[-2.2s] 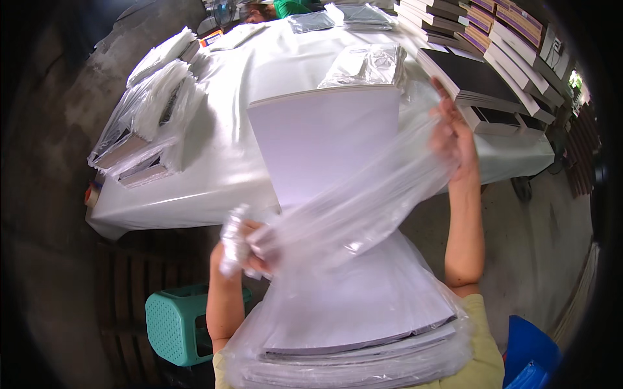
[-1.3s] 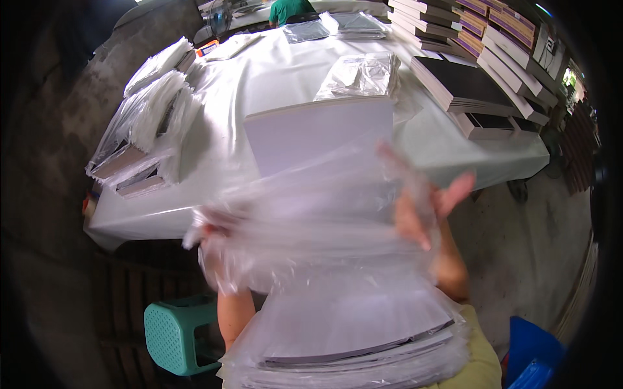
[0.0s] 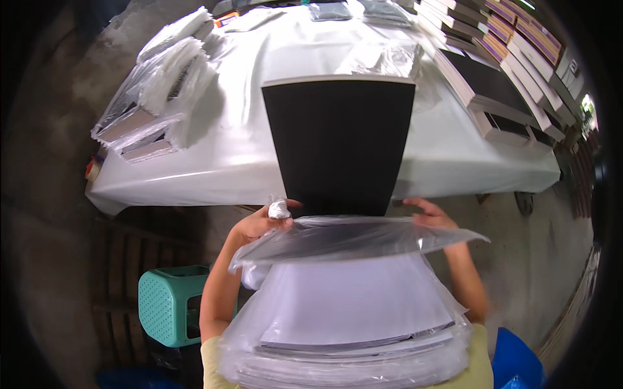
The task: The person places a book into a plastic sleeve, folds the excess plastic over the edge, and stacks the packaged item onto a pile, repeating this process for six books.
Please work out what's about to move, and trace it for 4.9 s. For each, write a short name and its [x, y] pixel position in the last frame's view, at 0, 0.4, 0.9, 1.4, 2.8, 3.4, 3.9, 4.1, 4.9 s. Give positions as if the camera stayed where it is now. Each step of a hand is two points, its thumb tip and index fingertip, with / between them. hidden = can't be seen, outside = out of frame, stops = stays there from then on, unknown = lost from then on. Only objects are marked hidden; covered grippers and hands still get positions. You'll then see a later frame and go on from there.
bunch of clear plastic sleeves: [277, 211] [255, 229] [297, 202] [307, 192] [294, 179] [246, 219] [232, 236] [266, 228] [256, 179]
clear plastic sleeve: [350, 240] [347, 280] [348, 288] stops
black and white board: [350, 240] [347, 280] [348, 288] stops
clear plastic sleeve: hidden hidden hidden hidden [347, 186] [327, 168] [316, 206] [379, 180] [339, 122]
black and white board: [339, 146] [339, 146] [339, 146] [339, 146] [339, 146] [339, 146] [339, 146] [339, 146] [338, 159]
left hand: [293, 223]/[296, 210] [266, 214]/[267, 207] [272, 162]/[304, 132] [326, 176]/[323, 162] [313, 206]/[322, 178] [189, 165]/[202, 145] [208, 200]/[240, 158] [242, 214]/[263, 168] [256, 130]/[258, 97]
right hand: [415, 216]/[408, 200] [399, 214]/[401, 213] [301, 189]/[304, 160] [319, 161]/[324, 137] [376, 119]/[372, 139] [429, 138]/[401, 151] [463, 186]/[407, 156] [490, 143]/[440, 97] [408, 114]/[414, 83]

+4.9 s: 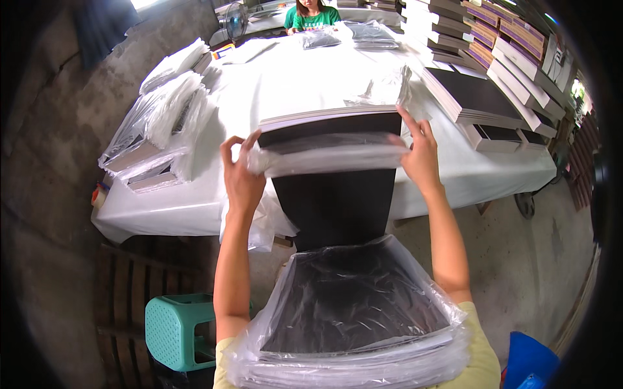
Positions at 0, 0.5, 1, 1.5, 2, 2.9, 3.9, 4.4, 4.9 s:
bunch of clear plastic sleeves: [259, 209] [250, 241] [281, 245] [278, 229] [285, 224] [237, 206] [291, 207] [237, 261] [215, 237]
clear plastic sleeve: [331, 156] [347, 238] [349, 304] [341, 295] stops
black and white board: [335, 187] [341, 249] [349, 303] [341, 295] stops
clear plastic sleeve: hidden hidden hidden hidden [324, 203] [307, 209] [328, 226] [341, 219] [290, 247]
left hand: [258, 164]/[258, 133] [267, 245]/[269, 230] [292, 246]/[288, 246] [249, 204]/[265, 167] [302, 200]/[300, 194] [266, 196]/[248, 183] [312, 196]/[311, 192] [250, 289]/[268, 263] [239, 252]/[250, 212]
right hand: [398, 139]/[401, 109] [447, 221]/[442, 202] [389, 238]/[388, 233] [318, 239]/[315, 199] [334, 185]/[339, 184] [335, 183]/[333, 181] [335, 175]/[333, 192] [423, 124]/[411, 144] [447, 178]/[397, 171]

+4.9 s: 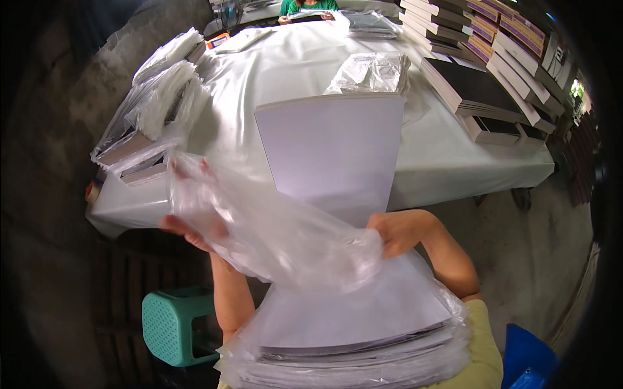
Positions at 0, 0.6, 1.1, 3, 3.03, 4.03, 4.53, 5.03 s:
bunch of clear plastic sleeves: [209, 229] [223, 220] [263, 202] [309, 208] [309, 208] [243, 202] [304, 185] [267, 238]
clear plastic sleeve: [287, 238] [317, 200] [331, 139] [354, 289] stops
black and white board: [331, 158] [331, 158] [333, 167] [354, 289] stops
clear plastic sleeve: hidden hidden hidden hidden hidden [340, 201] [348, 188] [378, 200]
left hand: [235, 244]/[245, 201] [233, 203]/[240, 177] [256, 145]/[257, 122] [313, 196]/[314, 183] [312, 194]/[312, 181] [272, 187]/[248, 170] [319, 177]/[319, 168] [292, 241]/[301, 222]
right hand: [450, 168]/[399, 159] [397, 199]/[386, 174] [411, 131]/[405, 97] [334, 169]/[336, 172] [335, 168]/[339, 171] [359, 150]/[358, 151] [353, 159]/[351, 177] [440, 105]/[433, 119]

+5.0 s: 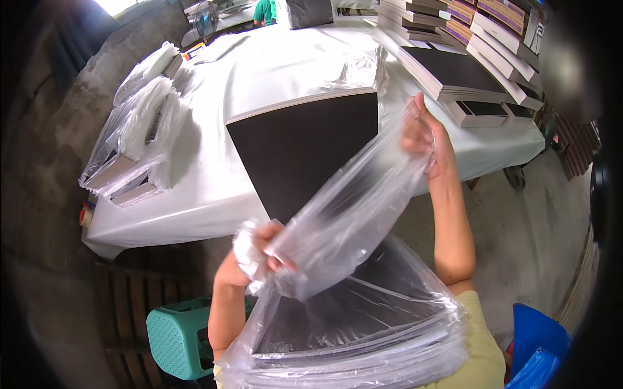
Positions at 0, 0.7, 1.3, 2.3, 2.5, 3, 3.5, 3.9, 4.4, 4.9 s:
bunch of clear plastic sleeves: [250, 253] [238, 250] [241, 228] [262, 238] [263, 242] [240, 247] [283, 218] [277, 218] [271, 224] [256, 218]
clear plastic sleeve: [350, 209] [334, 235] [313, 180] [334, 251] [340, 268] [330, 298] stops
black and white board: [307, 156] [307, 156] [307, 156] [335, 253] [340, 268] [330, 298] stops
left hand: [275, 253]/[283, 233] [258, 283]/[277, 237] [248, 208]/[237, 172] [279, 249]/[281, 237] [278, 244]/[278, 241] [224, 217]/[232, 183] [289, 206]/[285, 194] [280, 198]/[288, 192] [252, 190]/[267, 180] [273, 192]/[272, 198]
right hand: [416, 95]/[410, 111] [424, 184]/[375, 183] [394, 160]/[387, 128] [409, 220]/[397, 197] [383, 227]/[379, 220] [366, 212]/[362, 196] [296, 187]/[308, 183] [306, 182]/[299, 174] [305, 188]/[296, 160] [320, 190]/[300, 151]

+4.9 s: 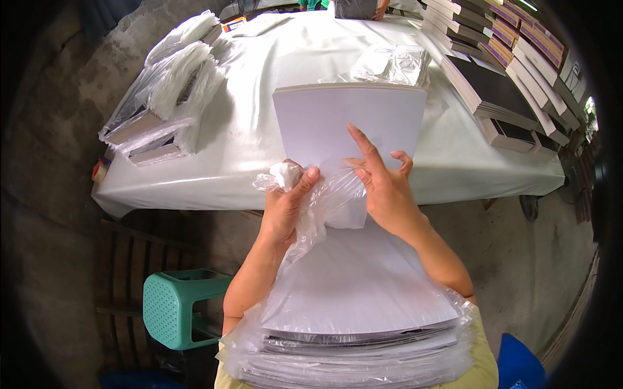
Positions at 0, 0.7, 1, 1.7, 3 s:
bunch of clear plastic sleeves: [292, 193] [291, 210] [225, 221] [304, 189] [277, 242]
clear plastic sleeve: [339, 194] [357, 191] [352, 205] [356, 207] [412, 225]
left hand: [315, 168]/[311, 175] [298, 184]/[300, 192] [197, 171]/[201, 194] [341, 166]/[340, 173] [301, 264]/[319, 236]
right hand: [360, 176]/[351, 133] [370, 150]/[372, 138] [390, 155]/[393, 151] [362, 166]/[361, 179] [422, 160]/[434, 163]

